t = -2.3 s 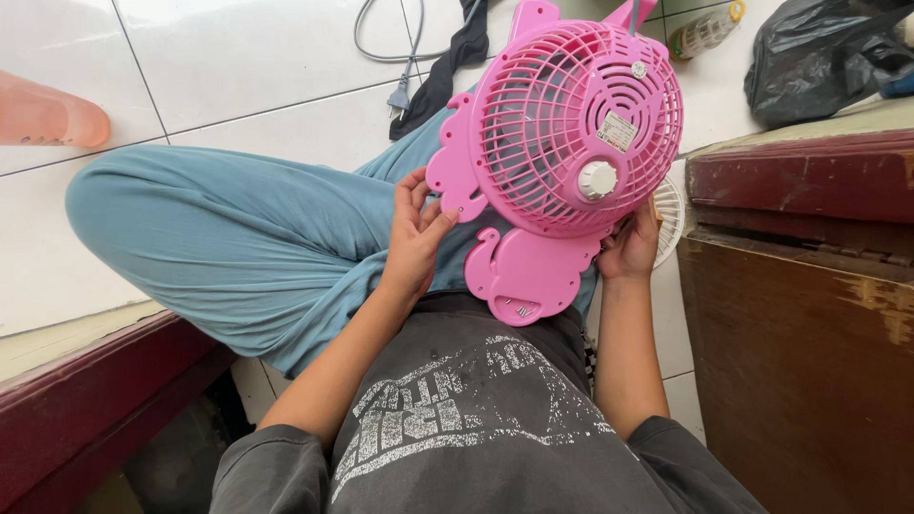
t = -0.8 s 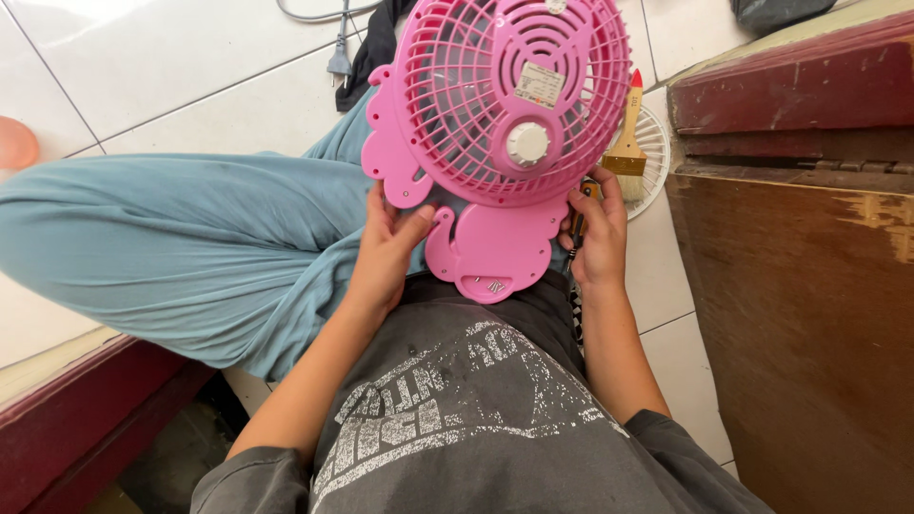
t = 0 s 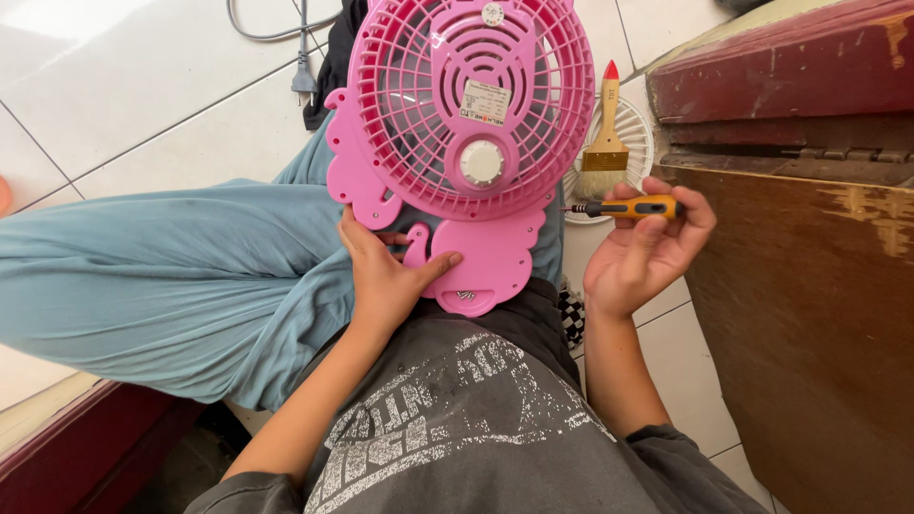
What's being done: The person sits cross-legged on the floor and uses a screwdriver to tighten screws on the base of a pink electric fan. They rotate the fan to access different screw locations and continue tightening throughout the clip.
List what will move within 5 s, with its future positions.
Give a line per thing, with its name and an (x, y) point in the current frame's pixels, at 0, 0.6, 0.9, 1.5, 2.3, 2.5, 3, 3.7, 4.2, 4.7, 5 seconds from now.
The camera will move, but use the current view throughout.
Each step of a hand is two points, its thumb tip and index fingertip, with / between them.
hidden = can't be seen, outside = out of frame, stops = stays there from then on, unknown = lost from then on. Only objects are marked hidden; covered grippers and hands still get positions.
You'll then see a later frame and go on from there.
orange and black screwdriver: (628, 208) (605, 205) (588, 207) (583, 206) (592, 204) stops
left hand: (458, 253)/(362, 193) (459, 256)/(356, 193) (457, 254)/(355, 192) (457, 255)/(362, 197) (476, 255)/(484, 176) (493, 243)/(516, 186) (497, 231)/(522, 178) stops
right hand: (662, 217)/(683, 191) (616, 212)/(645, 189) (586, 216)/(614, 199) (601, 225)/(605, 199) (602, 217)/(608, 204) (601, 216)/(601, 203) (596, 215)/(600, 202) (589, 216)/(609, 202) (594, 214)/(600, 199) (606, 217)/(613, 198) (591, 212)/(604, 205)

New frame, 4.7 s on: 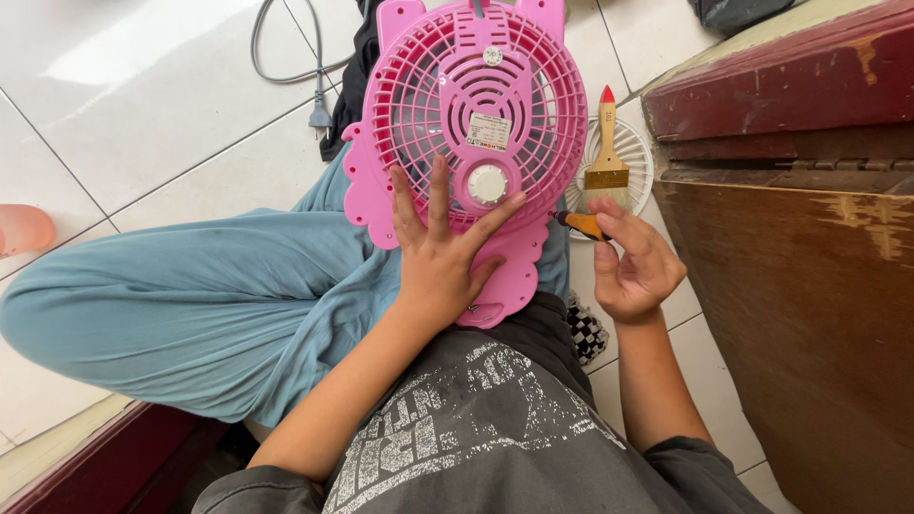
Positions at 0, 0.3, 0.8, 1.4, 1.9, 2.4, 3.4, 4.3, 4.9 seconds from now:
left hand: (500, 255)/(518, 201) (499, 249)/(519, 199) (500, 250)/(521, 201) (499, 252)/(519, 202) (501, 247)/(516, 197) (542, 207)/(543, 185) (534, 215)/(538, 184) (542, 210)/(546, 188) (536, 208)/(537, 184)
right hand: (598, 235)/(604, 216) (585, 230)/(596, 223) (587, 231)/(598, 223) (578, 236)/(586, 226) (601, 231)/(612, 212) (592, 233)/(599, 223) (577, 225)/(593, 211) (578, 234)/(584, 218) (559, 229)/(594, 216)

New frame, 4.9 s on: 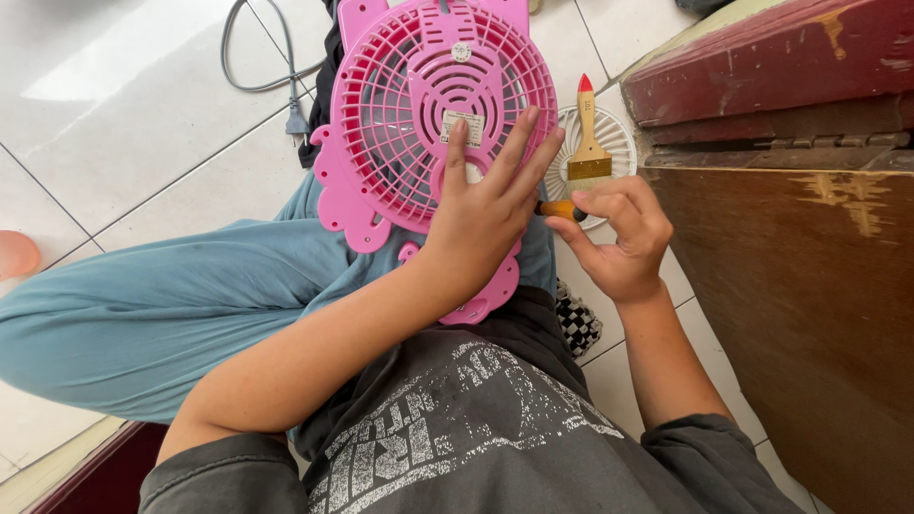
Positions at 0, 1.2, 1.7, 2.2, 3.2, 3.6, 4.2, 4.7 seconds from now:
orange and black screwdriver: (560, 210) (563, 215) (559, 210) (563, 215) (576, 248) (561, 252) (545, 254) (537, 247)
left hand: (524, 203)/(523, 179) (530, 202)/(531, 184) (527, 200)/(529, 176) (531, 205)/(533, 184) (531, 200)/(527, 187) (533, 198)/(522, 187) (522, 207)/(510, 192) (525, 201)/(516, 187)
right hand: (547, 222)/(581, 207) (556, 225)/(580, 206) (562, 218)/(585, 202) (568, 223)/(573, 198) (577, 260)/(600, 237) (560, 263)/(579, 241) (560, 263)/(550, 244) (550, 264)/(550, 245)

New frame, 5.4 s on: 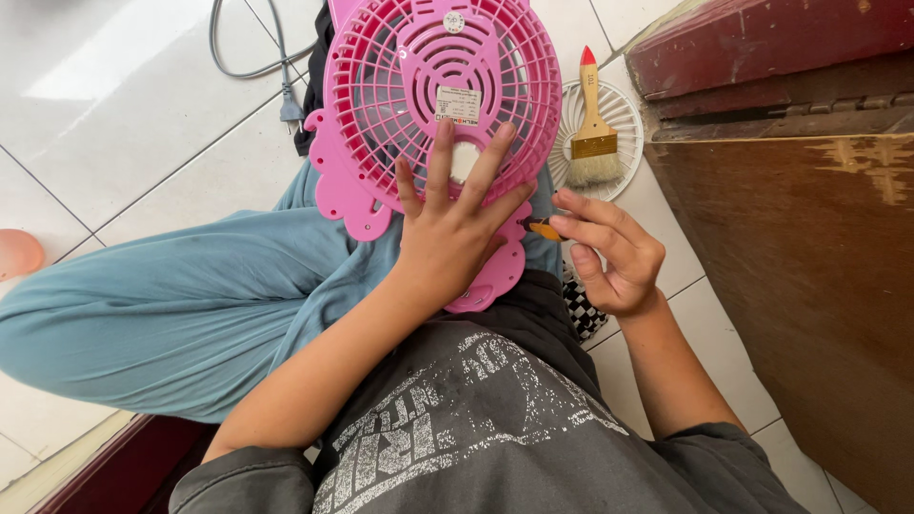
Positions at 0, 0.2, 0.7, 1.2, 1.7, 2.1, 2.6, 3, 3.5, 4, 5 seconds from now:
right hand: (567, 238)/(561, 221) (552, 250)/(564, 230) (562, 235)/(557, 217) (538, 246)/(545, 227) (533, 247)/(550, 234) (550, 240)/(555, 224) (557, 241)/(561, 226) (532, 244)/(546, 230) (540, 242)/(552, 226) (543, 244)/(555, 224) (555, 235)/(554, 217)

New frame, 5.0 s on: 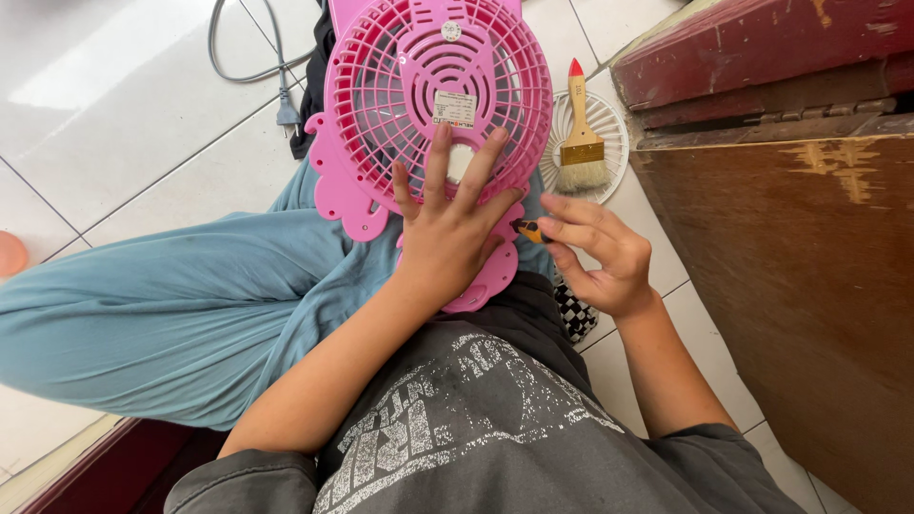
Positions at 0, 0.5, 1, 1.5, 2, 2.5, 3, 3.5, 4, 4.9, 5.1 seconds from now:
orange and black screwdriver: (531, 231) (524, 229) (542, 235) (539, 235) (531, 232) (536, 232) (537, 233) (544, 235) (552, 233) (543, 237) (570, 235)
left hand: (503, 229)/(510, 199) (512, 217)/(513, 204) (530, 234)/(518, 226) (508, 244)/(508, 209) (511, 247)/(512, 206) (506, 245)/(514, 203) (510, 246)/(517, 194) (508, 245)/(516, 196) (513, 247)/(516, 195) (515, 239)/(517, 194) (512, 252)/(520, 196)
right hand: (548, 238)/(547, 221) (526, 245)/(533, 230) (530, 250)/(558, 229) (546, 248)/(548, 227) (534, 250)/(544, 229) (544, 245)/(553, 226) (542, 249)/(544, 227) (537, 245)/(564, 229) (533, 244)/(568, 225) (524, 245)/(557, 228) (559, 246)/(588, 221)

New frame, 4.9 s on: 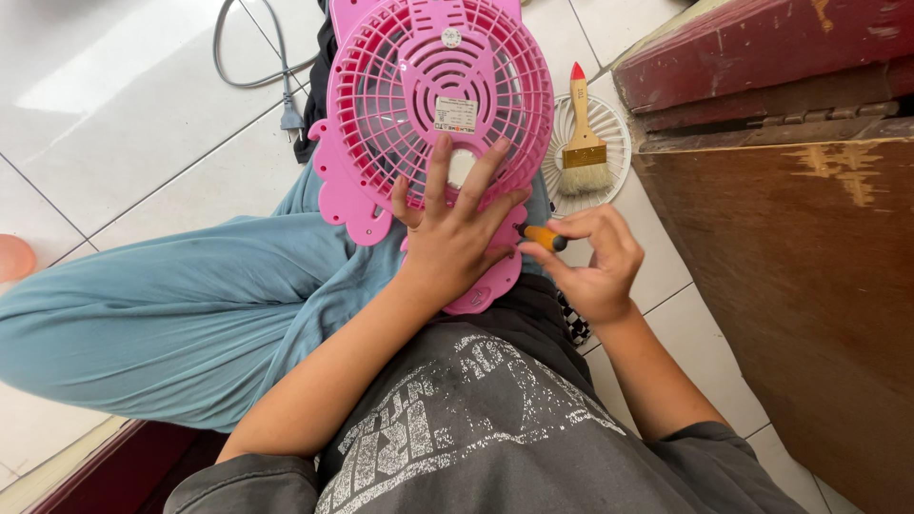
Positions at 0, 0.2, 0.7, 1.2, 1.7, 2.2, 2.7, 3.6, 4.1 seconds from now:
pink electric fan: (436, 130) (439, 131) (438, 138) (435, 142) (442, 151) stops
orange and black screwdriver: (543, 237) (570, 235) (560, 265) (538, 274) (526, 269) (534, 276) (536, 272) (544, 295) (541, 298)
left hand: (515, 239)/(517, 194) (512, 252)/(520, 196) (509, 250)/(518, 202) (509, 238)/(526, 195) (509, 272)/(515, 222) stops
right hand: (523, 245)/(557, 228) (559, 246)/(588, 221) (556, 275)/(573, 252) (530, 282)/(542, 262) (527, 281)/(534, 262) (539, 287)/(540, 270) (525, 284)/(555, 270) (541, 309)/(562, 289) (542, 317)/(531, 296)

